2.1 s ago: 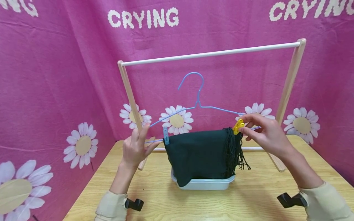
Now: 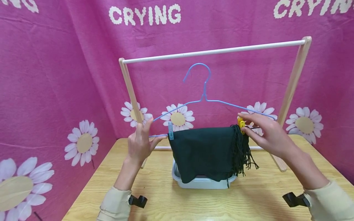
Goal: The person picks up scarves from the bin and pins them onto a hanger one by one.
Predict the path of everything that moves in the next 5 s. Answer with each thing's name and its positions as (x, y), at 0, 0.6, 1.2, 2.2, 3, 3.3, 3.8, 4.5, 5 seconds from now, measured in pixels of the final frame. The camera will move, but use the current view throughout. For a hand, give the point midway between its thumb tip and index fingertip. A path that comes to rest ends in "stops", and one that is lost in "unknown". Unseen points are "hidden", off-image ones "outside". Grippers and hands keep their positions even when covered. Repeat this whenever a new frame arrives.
blue wire hanger: (204, 101) (209, 103) (210, 102) (216, 101) (231, 84) (241, 75) (251, 70) (257, 68) (255, 76)
dark green fringed scarf: (209, 153) (212, 158) (214, 157) (219, 155) (231, 141) (240, 133) (249, 126) (256, 123) (255, 129)
yellow clothespin: (242, 125) (246, 130) (247, 130) (252, 130) (267, 116) (277, 110) (285, 104) (288, 101) (286, 109)
blue clothespin: (171, 131) (174, 133) (176, 133) (181, 129) (192, 111) (201, 101) (214, 94) (224, 90) (224, 98)
left hand: (162, 128) (164, 128) (167, 128) (160, 125) (149, 132) stops
right hand: (241, 125) (259, 125) (258, 123) (262, 124) (279, 113) (290, 106) (299, 101) (300, 99) (298, 106)

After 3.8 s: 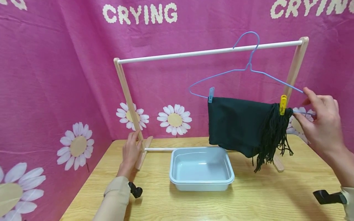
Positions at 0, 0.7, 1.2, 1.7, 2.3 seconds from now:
blue wire hanger: (248, 70) (254, 68) (252, 77) stops
dark green fringed scarf: (247, 127) (253, 124) (253, 130) (250, 131) (246, 129)
yellow clothespin: (283, 104) (285, 101) (283, 110) (280, 114) (275, 115)
blue clothespin: (211, 95) (221, 91) (222, 98) (221, 99) (220, 96)
right hand: (297, 102) (298, 100) (295, 107) (292, 111) (297, 114)

